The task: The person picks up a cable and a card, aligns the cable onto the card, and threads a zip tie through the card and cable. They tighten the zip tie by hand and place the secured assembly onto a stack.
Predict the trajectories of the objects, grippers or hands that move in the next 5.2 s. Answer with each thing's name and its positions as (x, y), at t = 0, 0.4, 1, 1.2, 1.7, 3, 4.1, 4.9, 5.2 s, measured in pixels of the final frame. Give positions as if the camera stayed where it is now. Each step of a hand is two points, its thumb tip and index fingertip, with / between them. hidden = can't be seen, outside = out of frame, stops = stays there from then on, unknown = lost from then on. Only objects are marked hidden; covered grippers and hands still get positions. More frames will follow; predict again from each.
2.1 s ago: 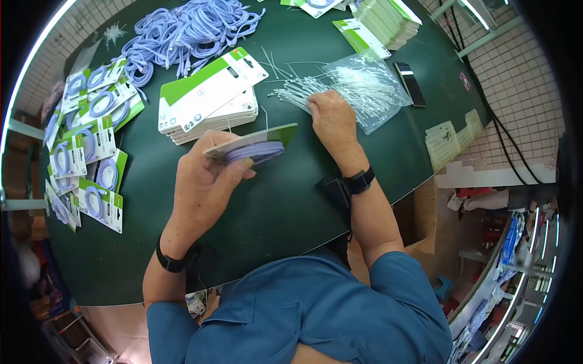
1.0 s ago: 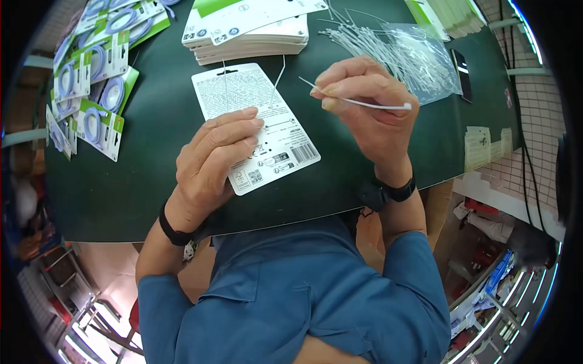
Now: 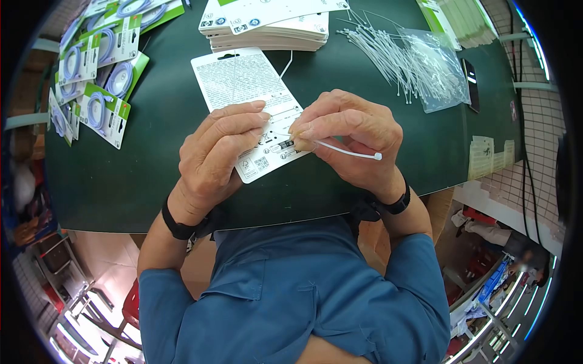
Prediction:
green and white card with coiled purple cable attached: (252, 114) (255, 116) (259, 121) (284, 143) (339, 130) (309, 100) (308, 110) (307, 98) (303, 96)
white zip tie: (337, 149) (340, 142) (317, 143) (330, 135) (365, 74) (317, 85) (320, 113) (312, 107) (310, 104)
right hand: (295, 146)/(300, 133) (298, 143)/(302, 132) (296, 148)/(295, 140) (308, 160)/(307, 148) (348, 111)/(332, 98) (323, 92)/(330, 85) (330, 90)/(331, 80) (360, 77)/(365, 73) (332, 100)/(324, 91)

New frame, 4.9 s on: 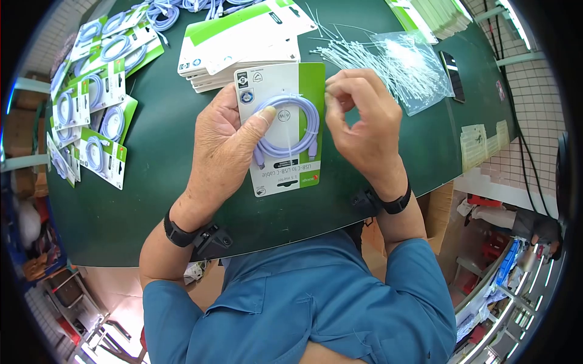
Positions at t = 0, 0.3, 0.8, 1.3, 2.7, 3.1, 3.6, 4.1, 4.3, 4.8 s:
green and white card with coiled purple cable attached: (283, 130) (279, 129) (282, 128) (282, 130) (291, 145) stops
white zip tie: (289, 138) (286, 136) (284, 131) (300, 152) (305, 92) (299, 129) (298, 130) (300, 132) (301, 131) (296, 129)
left hand: (271, 108)/(272, 83) (267, 106)/(270, 81) (270, 110)/(269, 83) (272, 111)/(271, 84) (287, 124)/(290, 103) (287, 121)/(286, 102) (286, 122)/(284, 102) stops
right hand: (332, 99)/(335, 95) (308, 127)/(296, 122) (294, 145)/(280, 136) (288, 161)/(295, 151) (306, 104)/(300, 95) (304, 134)/(299, 130) (304, 128)/(303, 122) (303, 125)/(301, 122) stops

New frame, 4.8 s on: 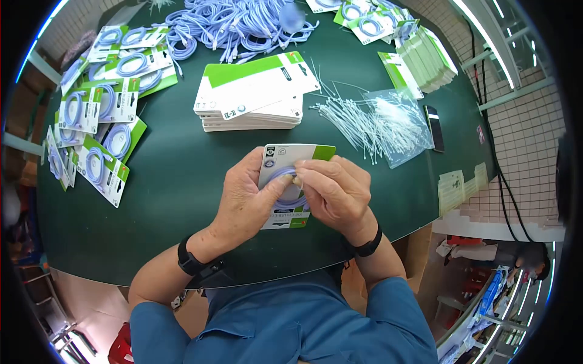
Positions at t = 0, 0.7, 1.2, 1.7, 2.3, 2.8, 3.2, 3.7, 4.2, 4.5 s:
green and white card with coiled purple cable attached: (291, 189) (297, 190) (305, 200) (304, 206) (295, 208) (278, 184) (288, 184) (319, 171) (322, 171) (320, 166)
white zip tie: (298, 180) (301, 177) (307, 186) (308, 186) (300, 188) (280, 158) (283, 157) (315, 139) stops
left hand: (289, 177)/(291, 158) (292, 180)/(294, 157) (300, 188)/(300, 164) (300, 192)/(301, 168) (300, 193)/(296, 173) (279, 157)/(270, 137) (279, 153)/(273, 132) (299, 194)/(310, 182) (307, 194)/(318, 185) (319, 187)/(324, 181)
right hand: (305, 175)/(301, 174) (341, 138)/(340, 129) (317, 160)/(307, 166) (300, 163)/(309, 163) (294, 160)/(309, 160) (299, 166)/(294, 153) (294, 171)/(290, 149) (329, 150)/(316, 139) (325, 149)/(320, 141) (326, 147)/(322, 144)

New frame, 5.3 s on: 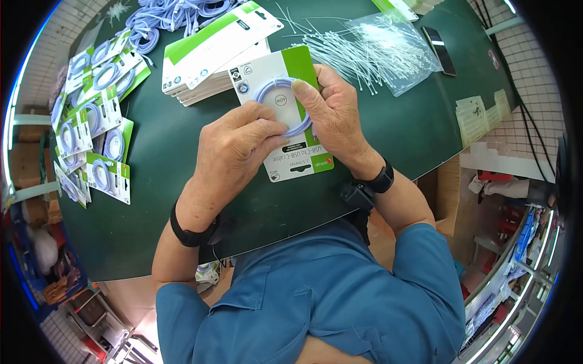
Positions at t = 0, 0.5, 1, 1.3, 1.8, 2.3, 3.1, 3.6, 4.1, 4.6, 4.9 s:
green and white card with coiled purple cable attached: (286, 116) (283, 108) (266, 132) (243, 139) (66, 95) (73, 137) stops
white zip tie: (275, 83) (281, 67) hidden hidden hidden hidden hidden hidden hidden hidden hidden
coiled purple cable: hidden hidden hidden hidden hidden hidden (138, 24) (140, 34) (125, 5) (264, 116) (259, 124)
left hand: (279, 140)/(279, 128) (260, 120)/(244, 96) (246, 131)/(244, 121) (216, 147)/(209, 132) (48, 118)/(50, 118) (122, 66)/(123, 54) (142, 29)/(141, 26) (146, 47)/(145, 35) (130, 8)/(130, 14) (255, 109)/(244, 91) (250, 131)/(251, 120)
right hand: (292, 83)/(289, 77) (297, 82)/(290, 63) (275, 120)/(261, 83) (273, 120)/(265, 75) (268, 121)/(258, 90) (271, 118)/(260, 94) (270, 121)/(260, 104) (267, 124)/(263, 109) (268, 124)/(260, 109) (285, 131)/(256, 137) (288, 141)/(259, 153)

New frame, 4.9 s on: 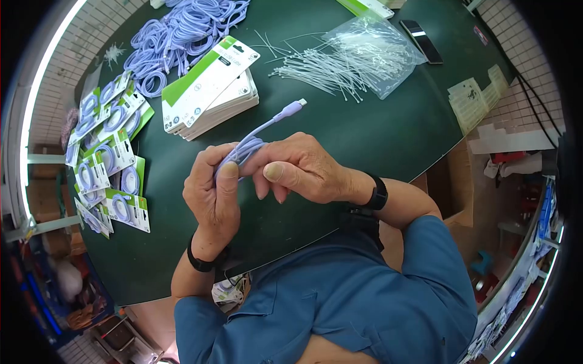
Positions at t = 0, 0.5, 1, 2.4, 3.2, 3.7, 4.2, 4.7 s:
coiled purple cable: (240, 155) (228, 127) (245, 126) (239, 178) (244, 179) (241, 171) (235, 143) (249, 146)
left hand: (234, 161)/(236, 151) (220, 146)/(206, 114) (221, 146)/(229, 119) (213, 155)/(237, 154) (238, 174)/(237, 164) (239, 166)/(233, 146) (279, 177)/(259, 136) (276, 173)/(279, 158)
right hand: (264, 166)/(247, 179) (261, 190)/(258, 196) (254, 151)/(234, 157) (245, 165)/(251, 176) (254, 177)/(267, 171) (250, 167)/(263, 169) (253, 138)/(259, 157) (260, 135)/(246, 129)

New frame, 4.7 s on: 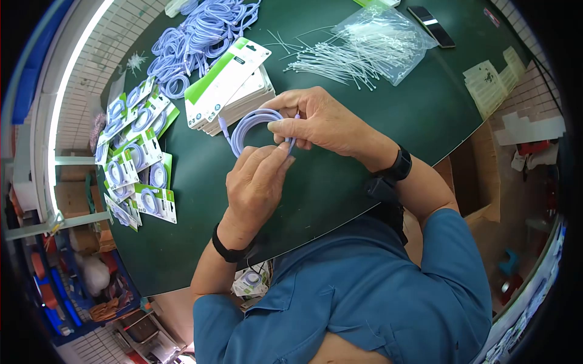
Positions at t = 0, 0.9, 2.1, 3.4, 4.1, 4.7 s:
coiled purple cable: (261, 134) (250, 141) (276, 126) (297, 52) (255, 114) (249, 151)
green and white packaging card: (228, 79) (228, 79) (228, 79) (185, 48) (260, 160) (255, 189)
left hand: (289, 158)/(288, 143) (265, 165)/(257, 159) (261, 150)/(251, 121) (164, 87)/(167, 72) (246, 171)/(242, 164) (257, 192)/(270, 180)
right hand: (270, 123)/(259, 119) (284, 131)/(257, 93) (303, 152)/(299, 142) (322, 80)/(323, 70) (264, 141)/(262, 133) (267, 178)/(262, 172)

